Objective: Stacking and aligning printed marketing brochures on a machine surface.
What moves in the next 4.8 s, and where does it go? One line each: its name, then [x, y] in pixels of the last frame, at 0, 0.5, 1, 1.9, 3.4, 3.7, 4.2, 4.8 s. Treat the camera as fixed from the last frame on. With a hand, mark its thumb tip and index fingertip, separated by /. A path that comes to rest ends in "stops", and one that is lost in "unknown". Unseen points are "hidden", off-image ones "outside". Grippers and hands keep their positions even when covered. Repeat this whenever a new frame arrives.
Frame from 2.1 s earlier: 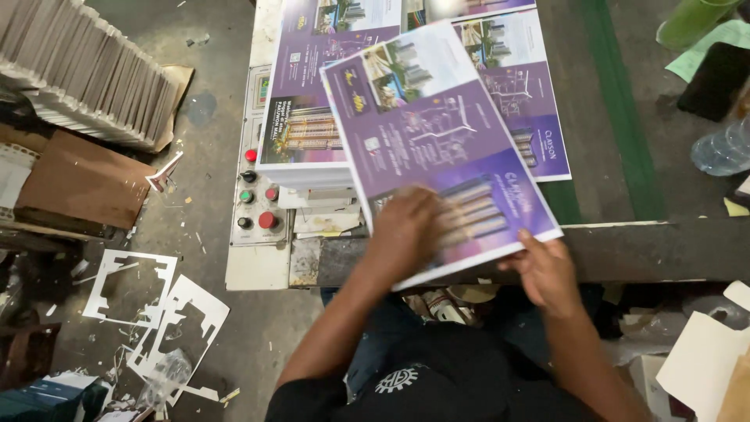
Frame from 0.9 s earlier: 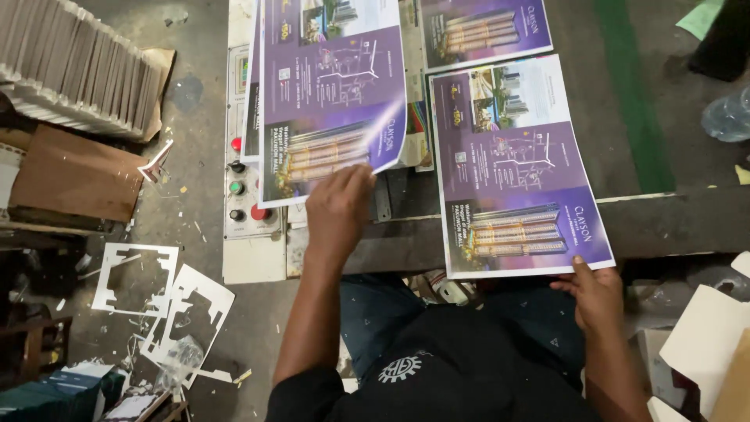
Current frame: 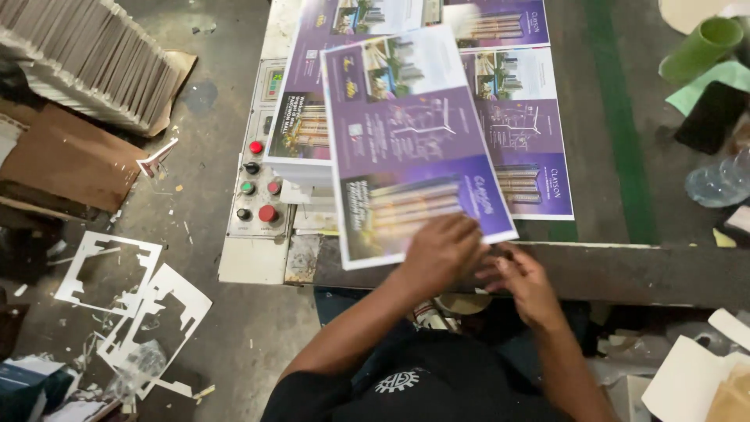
purple printed brochure sheet: [412, 143] [485, 178] [529, 206] [507, 165] [487, 50] [487, 50] [487, 50] hidden
purple printed brochure sheet: [312, 70] [335, 75] [340, 80] [345, 106] [522, 161] [520, 206] [515, 172] [517, 128]
purple printed brochure sheet: hidden hidden hidden hidden [348, 128] [349, 118] [363, 120] [407, 138]
left hand: [481, 247]/[476, 232] [394, 180]/[389, 167] [383, 170]/[370, 151] [392, 205]/[389, 193] [402, 235]/[400, 197] [368, 199]/[373, 178] [377, 198]/[377, 186] [459, 237]/[459, 220]
right hand: [506, 259]/[499, 245] [584, 265]/[576, 259] [606, 296]/[599, 291] [572, 253]/[568, 248] [602, 259]/[598, 252] [599, 295]/[594, 288] [575, 256]/[571, 249] [510, 247]/[503, 229]

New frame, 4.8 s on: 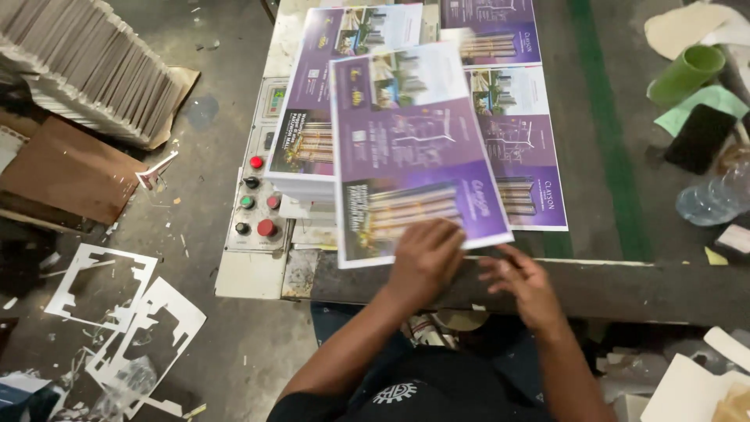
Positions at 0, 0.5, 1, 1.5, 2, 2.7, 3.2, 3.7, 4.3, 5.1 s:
purple printed brochure sheet: [416, 152] [456, 181] [516, 211] [541, 198] [570, 105] [570, 105] [570, 105] [570, 105] [570, 105] hidden
purple printed brochure sheet: [314, 94] [338, 92] [356, 101] [363, 110] [361, 105] [467, 170] [546, 214] [550, 211] [549, 117] [549, 117]
purple printed brochure sheet: hidden hidden hidden hidden [397, 154] [397, 154] [364, 102] [369, 112] [371, 101] [478, 192]
left hand: [460, 250]/[460, 233] [397, 186]/[385, 163] [380, 188]/[372, 165] [374, 184]/[366, 180] [356, 173]/[356, 166] [404, 219]/[404, 204] [370, 194]/[365, 179] [377, 202]/[371, 192] [370, 187]/[371, 174] [414, 226]/[409, 206]
right hand: [508, 262]/[502, 245] [564, 274]/[557, 265] [589, 318]/[585, 311] [564, 314]/[557, 306] [560, 287]/[565, 275] [528, 263]/[520, 247] [592, 313]/[586, 300] [582, 318]/[576, 307] [569, 290]/[586, 278] [553, 280]/[547, 269]

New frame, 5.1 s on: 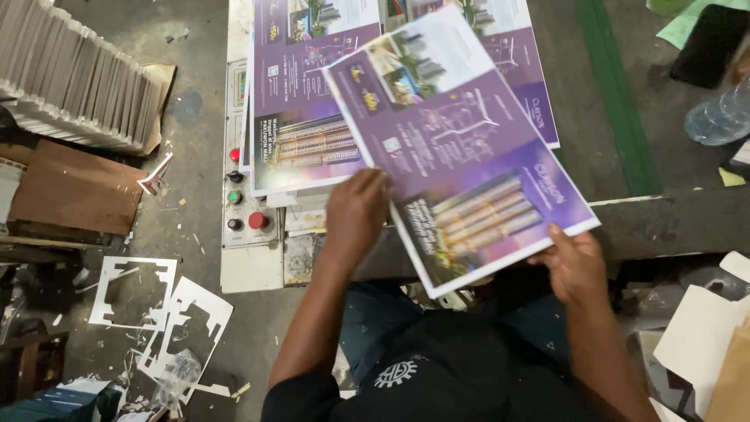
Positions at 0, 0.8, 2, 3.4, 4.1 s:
purple printed brochure sheet: [457, 150] [523, 197] [484, 95] [449, 7] [449, 7]
purple printed brochure sheet: [305, 84] [333, 90] [314, 86] [519, 166] [491, 119]
purple printed brochure sheet: hidden hidden [384, 143] [325, 81] [319, 86]
left hand: [397, 196]/[388, 177] [372, 164]/[365, 157] [344, 163]/[344, 150] [367, 172]/[357, 154] [360, 183]/[355, 168]
right hand: [553, 228]/[546, 218] [596, 291]/[594, 280] [539, 162]/[534, 158] [588, 248]/[582, 241] [547, 201]/[542, 198]

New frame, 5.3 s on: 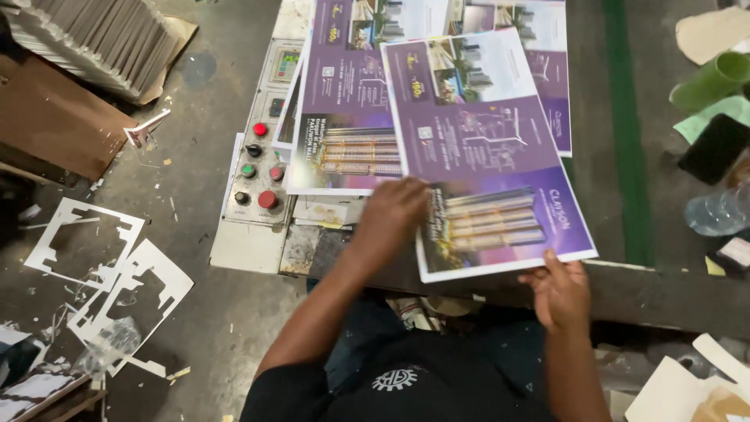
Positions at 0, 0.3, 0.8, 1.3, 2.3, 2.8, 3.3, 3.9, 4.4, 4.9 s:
purple printed brochure sheet: [486, 152] [546, 192] [555, 186] [579, 83] [579, 83] [579, 83] [579, 83] hidden hidden hidden
purple printed brochure sheet: [349, 88] [386, 87] [396, 104] [394, 96] [547, 198] [544, 208] [542, 176] [591, 95] stops
purple printed brochure sheet: hidden hidden hidden [434, 145] [391, 105] [392, 112] [390, 109] [459, 154] [520, 197] [529, 223]
purple printed brochure sheet: hidden hidden hidden hidden hidden [450, 177] [450, 177] [450, 177] [395, 106] [406, 114]
left hand: [429, 215]/[430, 195] [392, 192]/[393, 169] [398, 190]/[397, 177] [376, 168]/[379, 155] [395, 205]/[395, 184] [398, 189]/[398, 178] [396, 185]/[396, 173] [489, 267]/[488, 246] [408, 212]/[386, 167] [396, 189]/[400, 173]
right hand: [548, 254]/[545, 242] [583, 297]/[581, 288] [552, 292]/[548, 285] [547, 263]/[547, 253] [578, 299]/[574, 290] [556, 311]/[549, 305] [551, 271]/[547, 265] [511, 260]/[502, 249] [571, 296]/[566, 287] [567, 321]/[563, 314]

